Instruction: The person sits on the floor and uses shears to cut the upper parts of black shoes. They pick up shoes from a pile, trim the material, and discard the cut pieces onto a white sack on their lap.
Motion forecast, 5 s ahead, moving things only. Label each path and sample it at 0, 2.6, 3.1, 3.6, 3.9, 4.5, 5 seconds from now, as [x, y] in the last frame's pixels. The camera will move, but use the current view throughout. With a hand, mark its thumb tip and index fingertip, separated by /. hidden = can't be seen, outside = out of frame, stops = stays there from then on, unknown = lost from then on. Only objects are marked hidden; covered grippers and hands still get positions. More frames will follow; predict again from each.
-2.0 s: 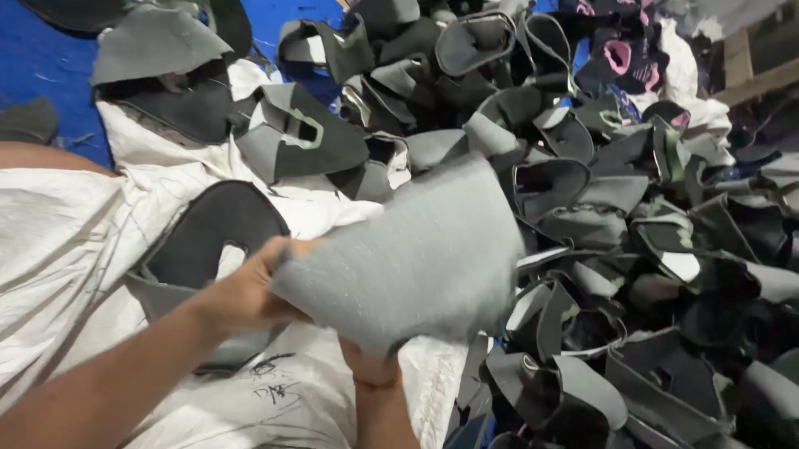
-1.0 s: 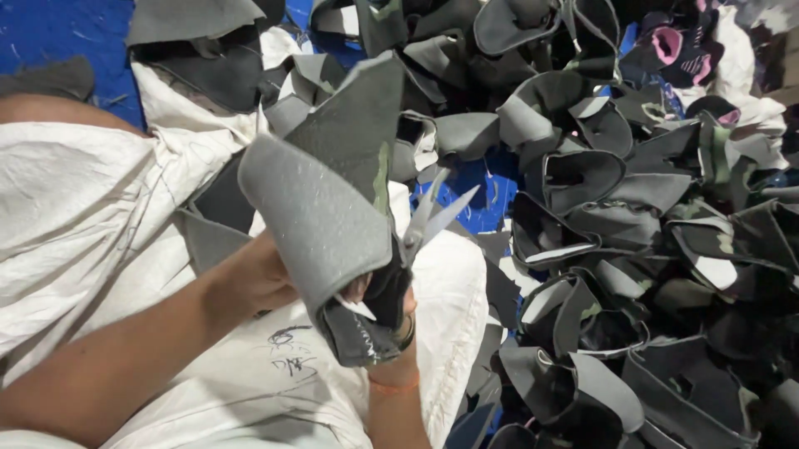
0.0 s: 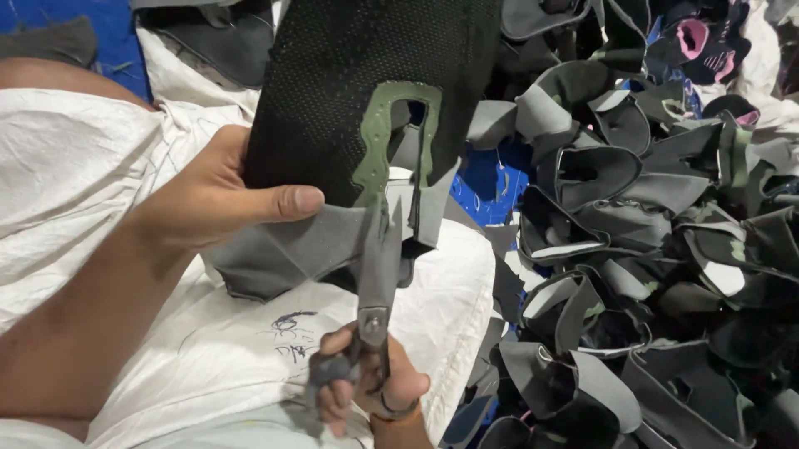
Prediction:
metal shears: [373, 318] [516, 281] [496, 266] [522, 296] [365, 303] [368, 291] [361, 293]
black and grey shoe upper: [247, 274] [398, 204] [374, 236] [318, 220] [329, 221] [329, 214] [318, 217]
left hand: [311, 202]/[322, 191] [362, 252]/[380, 231] [340, 289]/[369, 253] [278, 177]/[339, 142] [233, 176]/[313, 123] [246, 175]/[324, 124] [248, 185]/[326, 135]
right hand: [430, 386]/[337, 351] [429, 320]/[464, 277] [419, 273]/[464, 241] [433, 319]/[451, 268] [431, 361]/[317, 329] [386, 363]/[330, 321] [388, 357]/[330, 331]

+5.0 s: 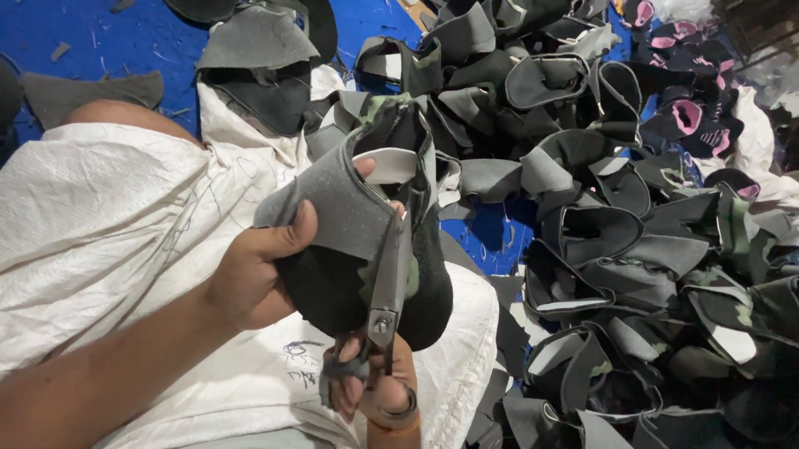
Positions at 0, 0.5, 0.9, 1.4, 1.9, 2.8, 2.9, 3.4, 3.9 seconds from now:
metal shears: [382, 321] [384, 323] [411, 345] [519, 344] [502, 306] [412, 337] [409, 342] [408, 342] [430, 357]
black and grey shoe upper: [360, 234] [357, 242] [330, 221] [337, 248] [416, 294] [419, 298] [415, 297] [411, 295] [415, 283]
left hand: [307, 202]/[369, 171] [311, 205]/[372, 189] [279, 165]/[335, 170] [338, 195]/[356, 178] [425, 261]/[414, 235] [400, 279]/[401, 278] [399, 275]/[398, 278] [395, 273]/[390, 278] [400, 259]/[405, 242]
right hand: [405, 384]/[349, 357] [425, 386]/[345, 359] [421, 418]/[352, 370] [450, 340]/[481, 315] [476, 311]/[505, 306] [419, 377]/[393, 350] [419, 379]/[391, 358] [421, 370]/[395, 366] [411, 390]/[408, 360]

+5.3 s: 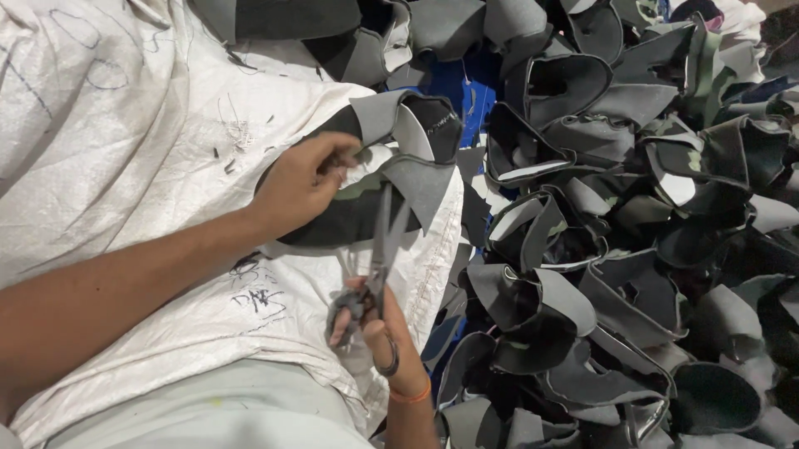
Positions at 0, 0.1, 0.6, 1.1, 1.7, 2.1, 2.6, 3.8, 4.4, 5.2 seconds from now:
metal shears: [377, 274] [365, 271] [396, 275] [525, 162] [451, 115] [463, 138] [504, 166] [473, 222] [471, 221] [337, 302]
black and grey shoe upper: [368, 175] [365, 174] [372, 172] [407, 148] [364, 135] [381, 127] [417, 156] [273, 197] [211, 122] [208, 132]
left hand: [341, 171]/[353, 148] [341, 174]/[355, 154] [367, 190]/[369, 168] [324, 193]/[367, 181] [317, 214]/[327, 165] [309, 127]/[308, 114] [215, 126]/[207, 72] [301, 202]/[318, 149] [253, 164]/[291, 87] [231, 184]/[286, 108]
right hand: [373, 326]/[349, 286] [377, 320]/[340, 284] [356, 308]/[374, 269] [445, 199]/[471, 146] [384, 159]/[372, 143] [362, 151]/[413, 108] [467, 164]/[461, 120] [373, 221]/[421, 198] [400, 242]/[398, 212] [406, 365]/[292, 336]

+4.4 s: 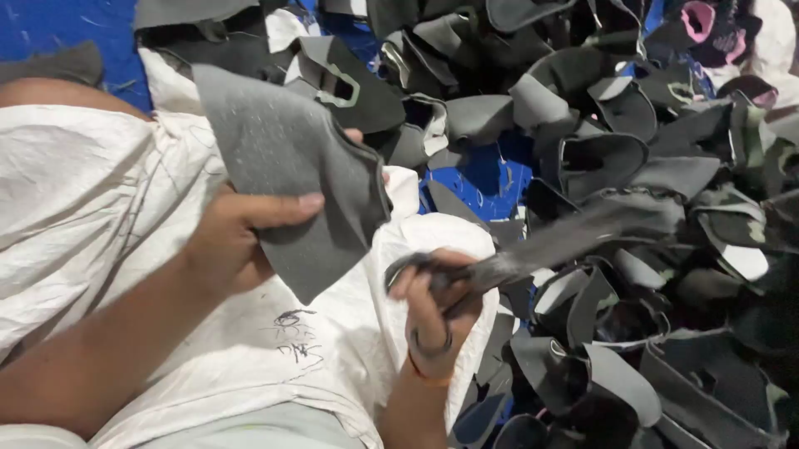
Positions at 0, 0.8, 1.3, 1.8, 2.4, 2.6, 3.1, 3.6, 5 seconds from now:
metal shears: [497, 269] [376, 331] [368, 335] [369, 320] [374, 324] [375, 329] [415, 326] [415, 290] [455, 233]
black and grey shoe upper: [300, 181] [292, 193] [310, 201] [298, 196] [297, 196] [302, 201] [305, 198] [269, 193] [214, 174]
left hand: [322, 209]/[354, 159] [306, 220]/[349, 173] [308, 221]/[363, 168] [307, 219]/[357, 168] [302, 238]/[355, 184] [305, 242]/[358, 187] [296, 237]/[336, 187] [303, 221]/[326, 159] [281, 108]/[290, 94]
right hand: [432, 283]/[433, 260] [432, 394]/[336, 359] [424, 395]/[329, 356] [394, 379]/[339, 350] [396, 381]/[348, 362] [412, 383]/[347, 366] [415, 383]/[370, 351] [379, 337]/[371, 302] [403, 251]/[429, 223]

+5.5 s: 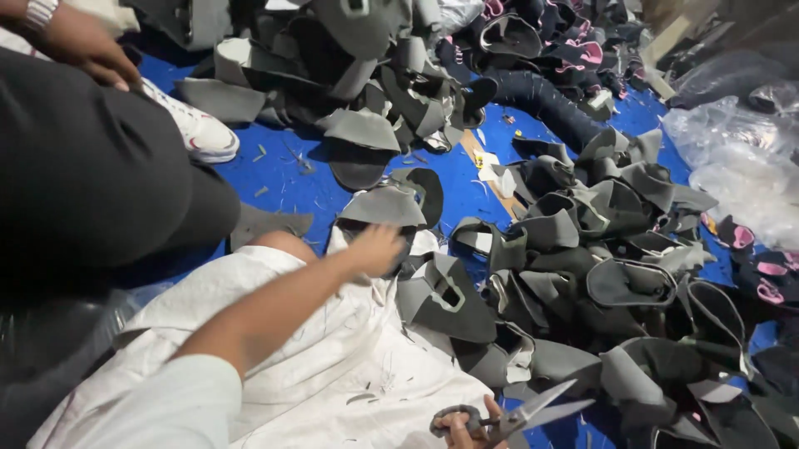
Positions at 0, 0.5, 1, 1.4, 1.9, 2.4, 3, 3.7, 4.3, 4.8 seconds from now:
metal shears: [509, 422] [496, 411] [494, 407] [506, 411] [503, 411] [541, 420] [502, 397] [475, 424] [400, 445] [402, 441]
black and grey shoe upper: [443, 299] [443, 299] [443, 299] [460, 309] [453, 304] [467, 379] [427, 390] [399, 354] [408, 358] [410, 367]
right hand: [459, 418]/[479, 402] [446, 417]/[479, 401] [450, 415]/[479, 398] [458, 412]/[479, 394] [468, 416]/[487, 398] [479, 412]/[507, 399] [447, 410]/[467, 384] [456, 439]/[456, 417] outside outside

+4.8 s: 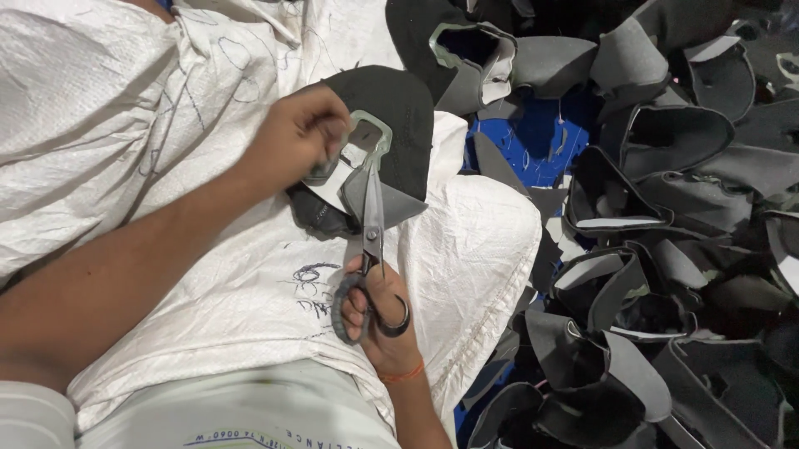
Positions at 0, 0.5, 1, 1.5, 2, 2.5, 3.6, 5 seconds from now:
metal shears: [373, 239] [381, 242] [386, 246] [416, 207] [454, 158] [494, 107] [399, 179] [362, 164]
black and grey shoe upper: [362, 150] [363, 184] [356, 182] [356, 151] [395, 94] [408, 69] outside outside
left hand: [340, 129]/[346, 134] [361, 210]/[348, 199] [357, 151]/[346, 148] [349, 148]/[332, 108] [365, 130]/[372, 116] [375, 123]/[388, 111] [313, 46]/outside [296, 43]/outside
right hand: [376, 269]/[352, 268] [375, 273]/[357, 265] [376, 256]/[363, 251] unknown

